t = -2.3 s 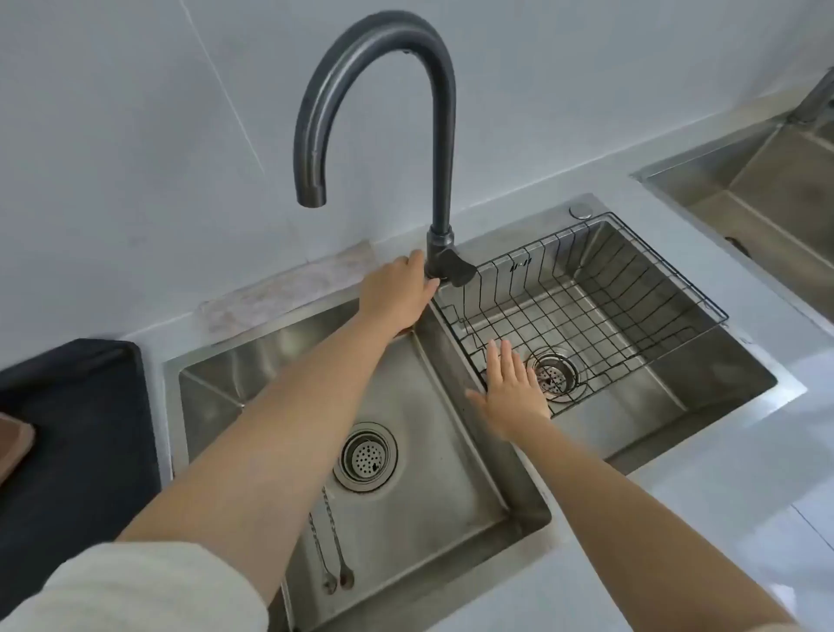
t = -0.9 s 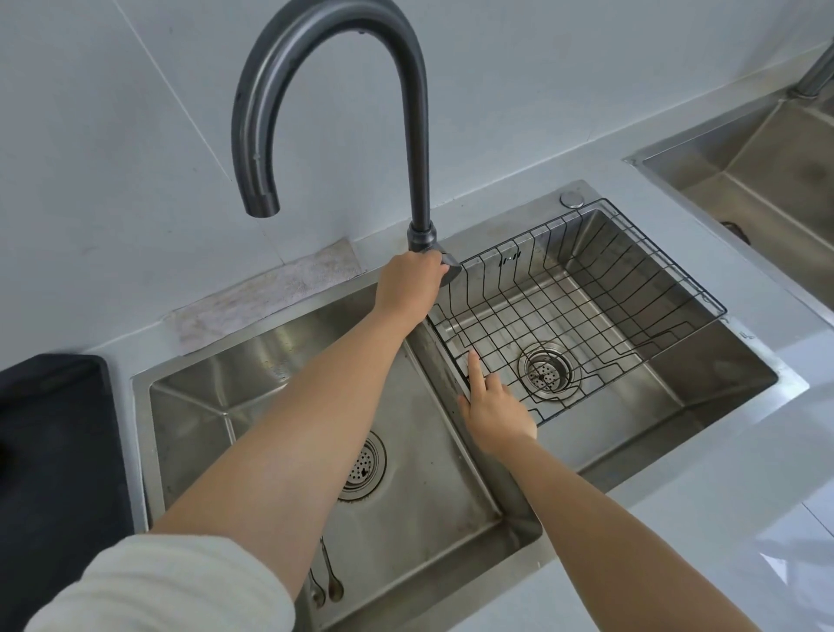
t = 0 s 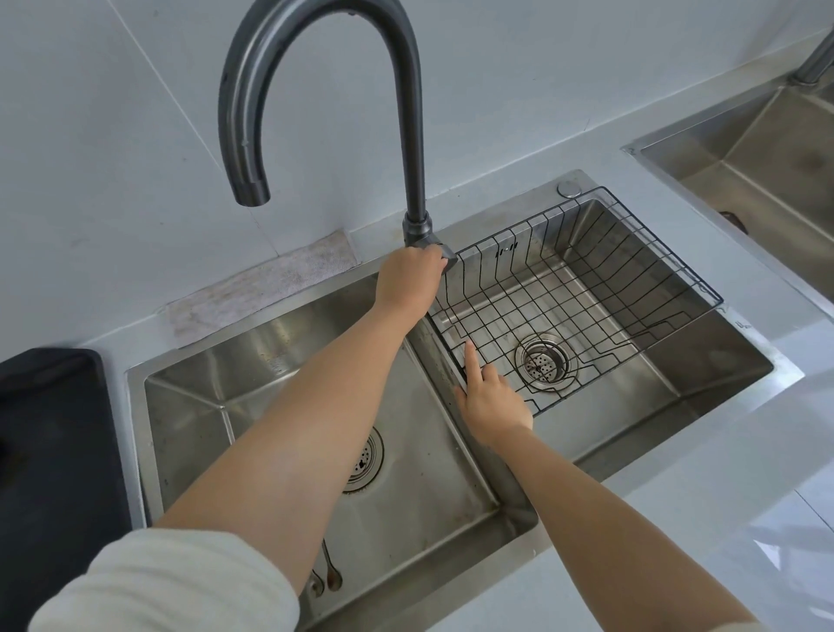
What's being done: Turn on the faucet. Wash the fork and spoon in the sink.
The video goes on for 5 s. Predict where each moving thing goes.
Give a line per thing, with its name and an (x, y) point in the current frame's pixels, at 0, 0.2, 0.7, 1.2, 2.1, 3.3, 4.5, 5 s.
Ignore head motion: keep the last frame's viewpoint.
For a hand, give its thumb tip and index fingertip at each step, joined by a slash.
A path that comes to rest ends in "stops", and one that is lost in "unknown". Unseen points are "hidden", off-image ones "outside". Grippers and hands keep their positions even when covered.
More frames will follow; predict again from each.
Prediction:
twisted metal bar spoon with fork end: (327, 555) (327, 555) (327, 555) (327, 555) (327, 555) (293, 500) (280, 436) (276, 408)
left hand: (441, 253)/(425, 254) (442, 253)/(426, 255) (444, 254)/(430, 254) (445, 260)/(426, 261) (281, 471)/(255, 431) (275, 535)/(286, 525) (307, 422)/(316, 427) (311, 381)/(321, 386)
right hand: (456, 380)/(469, 337) (456, 381)/(468, 339) (457, 382)/(470, 339) (456, 382)/(469, 339) (345, 416)/(354, 361) (326, 517)/(325, 516) (314, 365)/(320, 358) (310, 320)/(305, 320)

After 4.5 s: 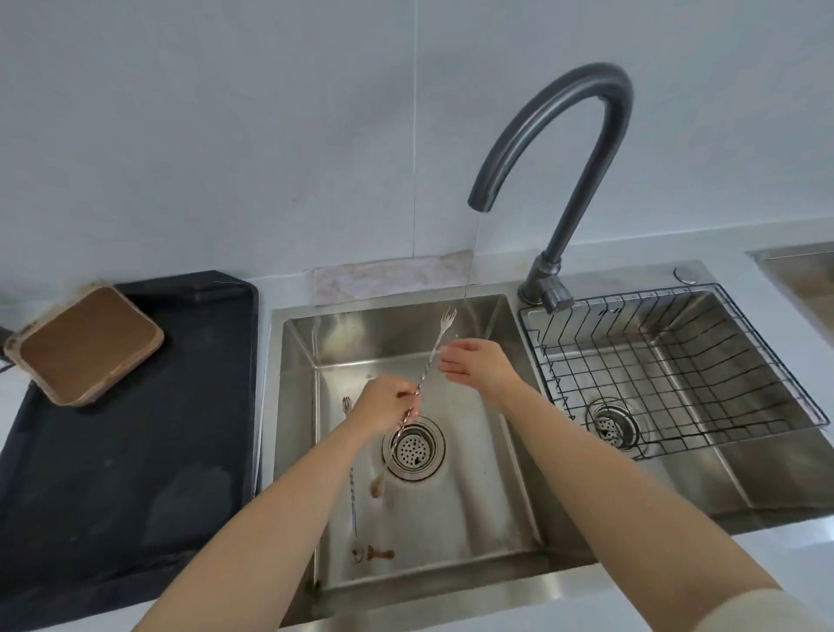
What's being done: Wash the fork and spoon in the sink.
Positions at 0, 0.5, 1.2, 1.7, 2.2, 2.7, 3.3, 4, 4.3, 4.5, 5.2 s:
twisted metal bar spoon with fork end: (417, 394) (428, 370) (441, 359) (434, 373) (438, 366) (451, 329) (468, 287) (444, 246) (414, 235) (406, 231) (394, 225)
left hand: (414, 397)/(422, 403) (428, 364)/(436, 371) (441, 357)/(449, 363) (426, 382)/(435, 388) (436, 369)/(445, 374) (452, 335)/(454, 338) (468, 284)/(470, 285) (414, 203)/(427, 215) (369, 193)/(384, 203) (363, 198)/(377, 205) (380, 222)/(386, 226)
right hand: (438, 351)/(443, 347) (447, 313)/(446, 311) (465, 280)/(462, 290) (462, 283)/(454, 300) (469, 274)/(460, 281) (467, 263)/(459, 270) (464, 258)/(461, 253) (444, 264)/(447, 271) (446, 274)/(444, 280) (451, 271)/(455, 279) (463, 273)/(460, 268)

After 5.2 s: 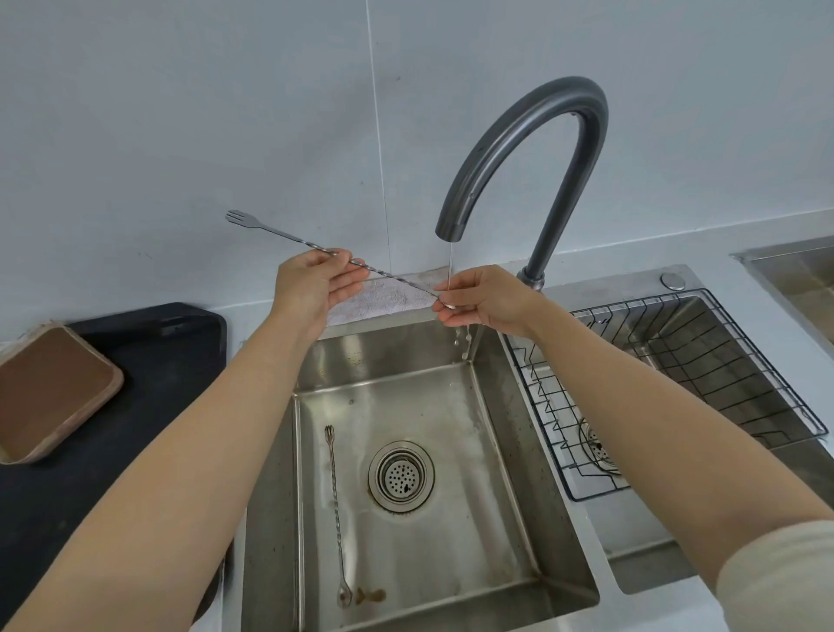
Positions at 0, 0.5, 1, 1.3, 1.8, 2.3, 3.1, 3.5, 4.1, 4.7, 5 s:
twisted metal bar spoon with fork end: (354, 262) (342, 264) (346, 284) (341, 286) (330, 285) (392, 320) (465, 424) (462, 449) (472, 479) (474, 491) (471, 493)
twisted metal bar spoon with fork end: (336, 513) (336, 513) (336, 513) (336, 513) (336, 513) (336, 513) (336, 513) (336, 513) (323, 499) (316, 496) (313, 491)
left hand: (345, 251)/(351, 256) (333, 256)/(342, 256) (342, 270)/(351, 276) (337, 273)/(343, 277) (327, 269)/(324, 274) (393, 307)/(399, 313) (452, 395)/(461, 402) (363, 479)/(366, 478) (329, 516)/(326, 518) (326, 520)/(333, 524) (337, 506)/(341, 514)
right hand: (439, 300)/(434, 296) (444, 285)/(443, 290) (435, 306)/(435, 295) (432, 302)/(429, 303) (434, 319)/(441, 311) (418, 326)/(417, 316) (446, 411)/(451, 411) (459, 442)/(462, 445) (480, 480)/(484, 492) (478, 488)/(486, 492) (470, 478)/(478, 486)

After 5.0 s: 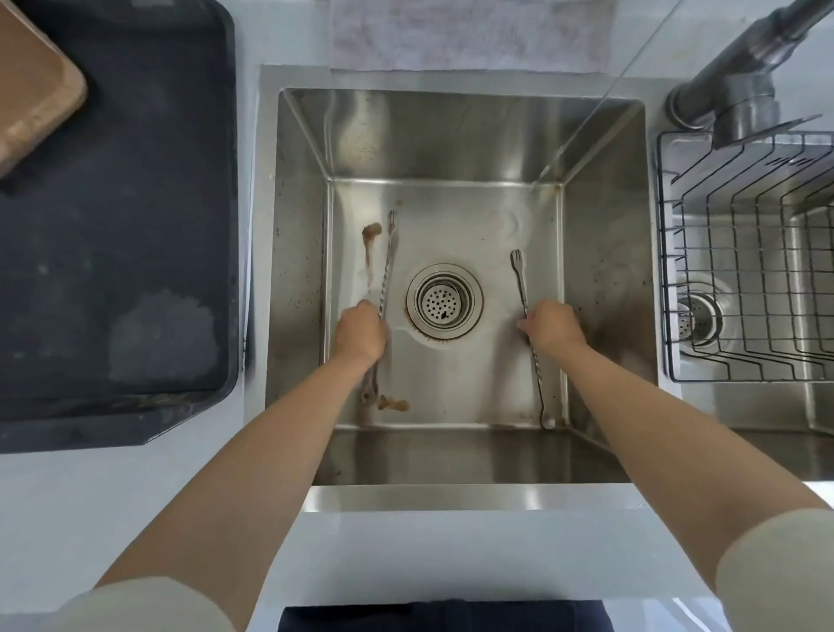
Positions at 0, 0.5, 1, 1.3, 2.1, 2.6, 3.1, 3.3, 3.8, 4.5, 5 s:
left hand: (370, 317)/(372, 326) (448, 276)/(439, 275) (516, 204)/(526, 229) (539, 187)/(548, 203) (517, 221)/(524, 241) (509, 236)/(514, 256) (507, 234)/(507, 251) (513, 224)/(501, 229) (522, 196)/(503, 204) outside/(665, 21) outside
right hand: (524, 321)/(529, 331) (468, 225)/(473, 227) (573, 115)/(580, 105) (612, 54)/(629, 40) (649, 3)/(646, 17) (651, 12)/(648, 20) (631, 23)/(614, 31) (651, 22)/(614, 20) outside outside outside

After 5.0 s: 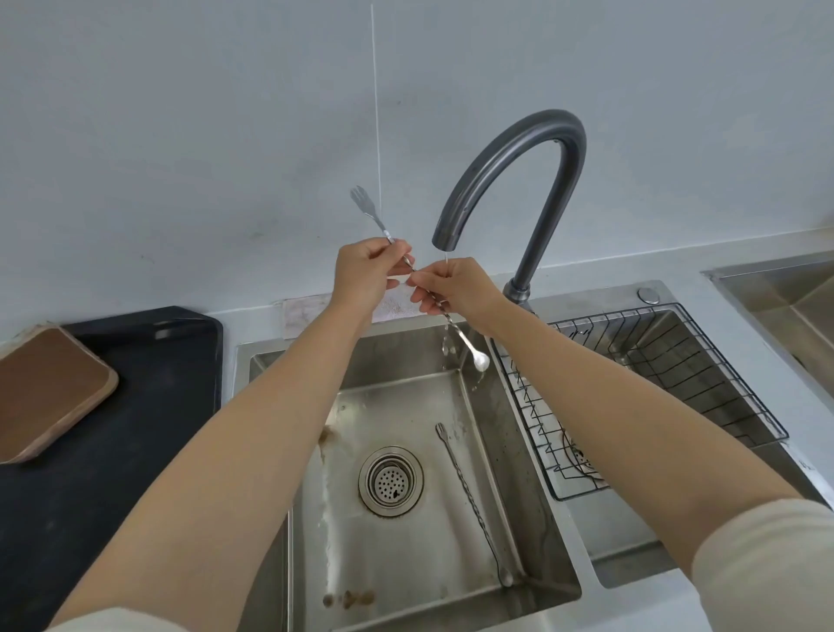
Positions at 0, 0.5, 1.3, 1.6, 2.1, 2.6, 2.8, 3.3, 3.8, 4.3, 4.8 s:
twisted metal bar spoon with fork end: (421, 280) (385, 255) (349, 239) (345, 242) (353, 256) (368, 257) (342, 245) (343, 253) (391, 281) (436, 343) (453, 455)
left hand: (403, 244)/(413, 252) (387, 257)/(395, 256) (346, 233)/(354, 236) (344, 237)/(351, 242) (360, 249)/(359, 258) (370, 245)/(371, 254) (348, 236)/(350, 248) (349, 244)/(351, 255) (392, 269)/(398, 278) (437, 337)/(443, 342) (453, 456)/(456, 454)
right hand: (411, 276)/(407, 289) (415, 287)/(411, 298) (430, 295)/(427, 289) (430, 294)/(438, 295) (439, 295)/(436, 304) (425, 291)/(430, 303) (429, 299)/(422, 295) (427, 308)/(423, 293) (427, 314)/(426, 313) (453, 373)/(448, 379) (458, 476)/(463, 491)

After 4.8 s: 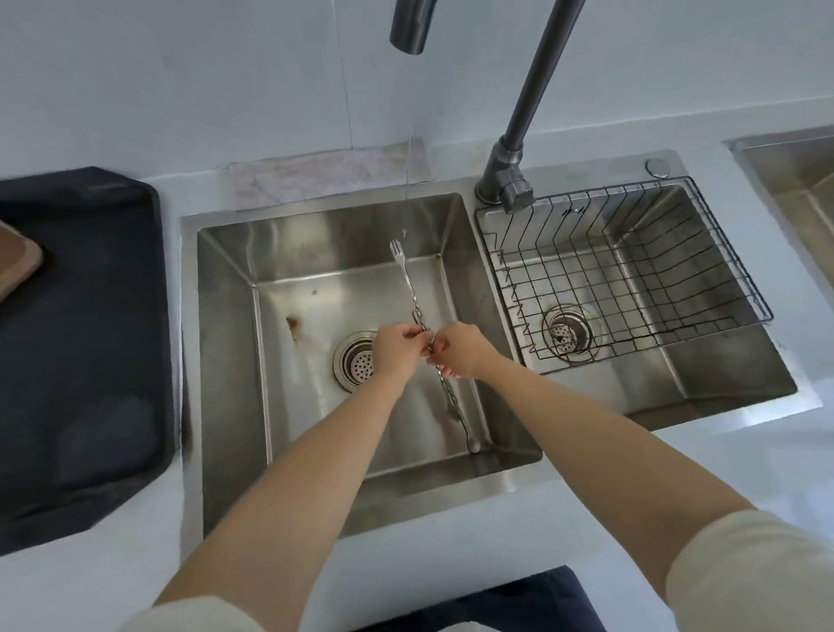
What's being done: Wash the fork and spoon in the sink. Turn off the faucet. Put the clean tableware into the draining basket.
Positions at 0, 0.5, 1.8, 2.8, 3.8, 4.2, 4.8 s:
twisted metal bar spoon with fork end: (427, 336) (432, 389) (439, 377) (439, 377) (439, 377) (435, 380) (418, 359)
left hand: (427, 338)/(431, 336) (429, 378)/(426, 377) (539, 319)/(501, 292) (543, 314)/(516, 275) (439, 388)/(428, 395) (436, 386)/(434, 394) (428, 377)/(425, 388)
right hand: (433, 357)/(437, 370) (441, 389)/(434, 396) (520, 265)/(509, 259) (536, 146)/(509, 168) (447, 328)/(443, 337) (432, 368)/(433, 372) (416, 353)/(424, 357)

